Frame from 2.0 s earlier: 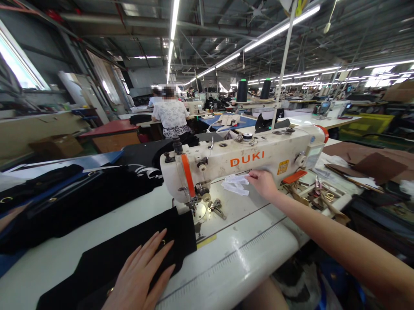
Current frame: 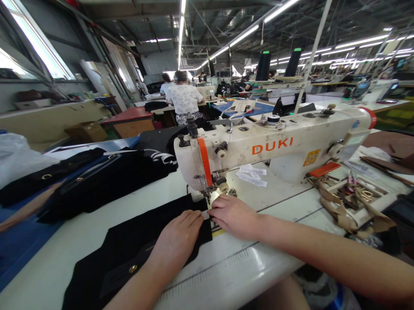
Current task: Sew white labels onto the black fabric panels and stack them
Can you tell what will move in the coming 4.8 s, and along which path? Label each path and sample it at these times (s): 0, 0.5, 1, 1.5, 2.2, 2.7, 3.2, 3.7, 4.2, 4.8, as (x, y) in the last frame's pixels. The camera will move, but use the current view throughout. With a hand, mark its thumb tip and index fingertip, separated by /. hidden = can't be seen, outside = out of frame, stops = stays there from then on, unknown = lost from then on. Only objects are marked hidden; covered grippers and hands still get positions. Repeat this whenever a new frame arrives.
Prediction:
black fabric panel: (139, 251) (144, 242) (148, 235) (148, 236) (136, 246) (112, 212) (92, 182) (103, 182) stops
white label: (203, 214) (204, 208) (207, 204) (206, 204) (199, 209) hidden hidden hidden hidden hidden
left hand: (197, 224)/(205, 219) (204, 225)/(209, 210) (205, 218)/(209, 205) (205, 217)/(209, 205) (198, 225)/(202, 208) unknown
right hand: (212, 221)/(211, 219) (213, 213)/(214, 214) (214, 210)/(216, 212) (215, 210)/(215, 212) (217, 210)/(218, 214) (217, 216)/(214, 221) (218, 215)/(213, 221) (219, 223)/(212, 223) (220, 223)/(214, 224) (219, 219)/(212, 223)

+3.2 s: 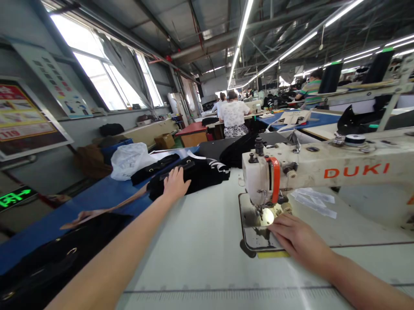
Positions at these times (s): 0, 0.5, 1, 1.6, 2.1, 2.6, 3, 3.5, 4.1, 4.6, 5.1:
black fabric panel: (65, 257) outside outside outside (219, 246) (237, 239) (247, 257) (226, 243) (235, 236) (233, 235) (233, 230)
white label: hidden hidden hidden hidden hidden (327, 195) (297, 207) (257, 222) (260, 224) (260, 224) (260, 218)
left hand: (194, 186)/(192, 177) (67, 287)/(67, 274) (73, 279)/(75, 271) (101, 228)/(106, 223) (240, 228)/(242, 228) (259, 244)/(253, 236) (263, 261)/(270, 239) (253, 225)/(257, 229) (255, 227)/(261, 230) (255, 229)/(261, 230) (257, 232)/(262, 221)
right hand: (275, 230)/(268, 235) (276, 239)/(267, 237) (277, 239)/(269, 238) (275, 235)/(267, 236) (328, 214)/(320, 212) (338, 202)/(334, 207) (282, 253)/(285, 257) (269, 253)/(263, 249) (270, 254)/(263, 249) (268, 233)/(265, 233) (268, 225)/(266, 226)

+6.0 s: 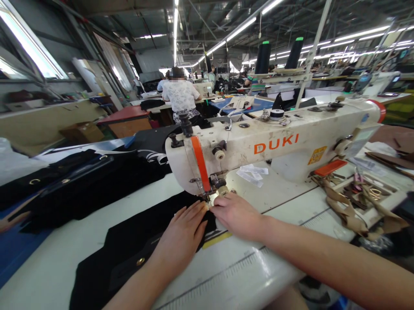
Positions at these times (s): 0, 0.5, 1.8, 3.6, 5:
black fabric panel: (142, 246) (143, 238) (76, 178) (92, 185) (92, 185)
left hand: (203, 222)/(209, 208) (203, 215)/(207, 203) (76, 187)/(70, 175) unknown
right hand: (215, 215)/(213, 215) (215, 214)/(216, 216) (217, 221)/(211, 227) (217, 223)/(206, 227) (251, 194)/(245, 194)

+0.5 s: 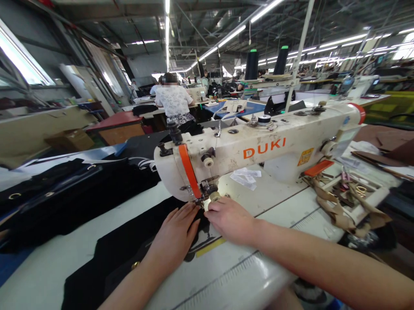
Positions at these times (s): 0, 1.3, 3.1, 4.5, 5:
black fabric panel: (136, 250) (61, 191) (78, 197) stops
left hand: (198, 221)/(201, 208) (61, 200)/(54, 189) unknown
right hand: (209, 220)/(211, 222) (212, 227)/(206, 233) (212, 229)/(201, 233) (245, 197)/(239, 197) (254, 185)/(252, 189)

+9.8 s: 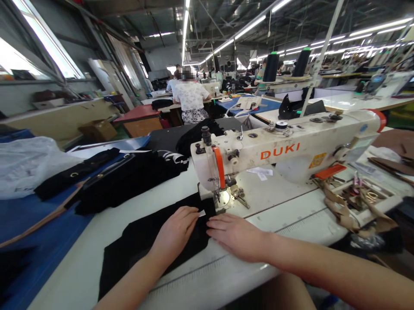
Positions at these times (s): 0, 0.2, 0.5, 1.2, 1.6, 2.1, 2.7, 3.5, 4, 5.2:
black fabric panel: (154, 245) (154, 245) (159, 244) (161, 239) (161, 239) (167, 233) (168, 234) (167, 240) (168, 241) (171, 231)
white label: (199, 214) (207, 208) (212, 211) (215, 209) (215, 209) (217, 202) (218, 201) (219, 210) (219, 211) (219, 201)
left hand: (198, 218)/(202, 216) (203, 214)/(209, 210) (205, 218)/(214, 214) (209, 216)/(217, 213) (213, 219)/(217, 212) (216, 215)/(218, 204) (217, 214)/(220, 203) (219, 225)/(222, 211) (218, 227)/(222, 213) (217, 213)/(220, 202)
right hand: (215, 240)/(206, 234) (218, 239)/(208, 233) (223, 242)/(213, 235) (225, 244)/(214, 236) (222, 217)/(220, 216) (224, 207)/(223, 208) (225, 206)/(223, 207) (225, 205)/(226, 207) (224, 210)/(223, 208) (224, 209)/(225, 209)

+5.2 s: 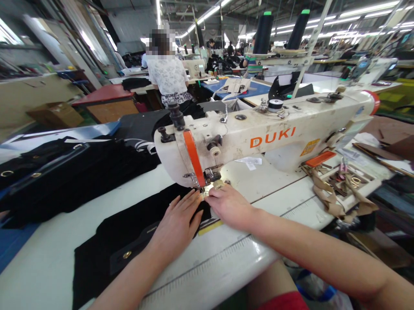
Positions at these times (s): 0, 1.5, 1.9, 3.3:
black fabric panel: (139, 241) outside (64, 175) (57, 182)
left hand: (201, 211)/(204, 198) outside/(13, 231) (73, 163)/(66, 151) unknown
right hand: (209, 205)/(209, 205) (212, 212)/(209, 217) (214, 211)/(209, 214) (214, 220)/(208, 221)

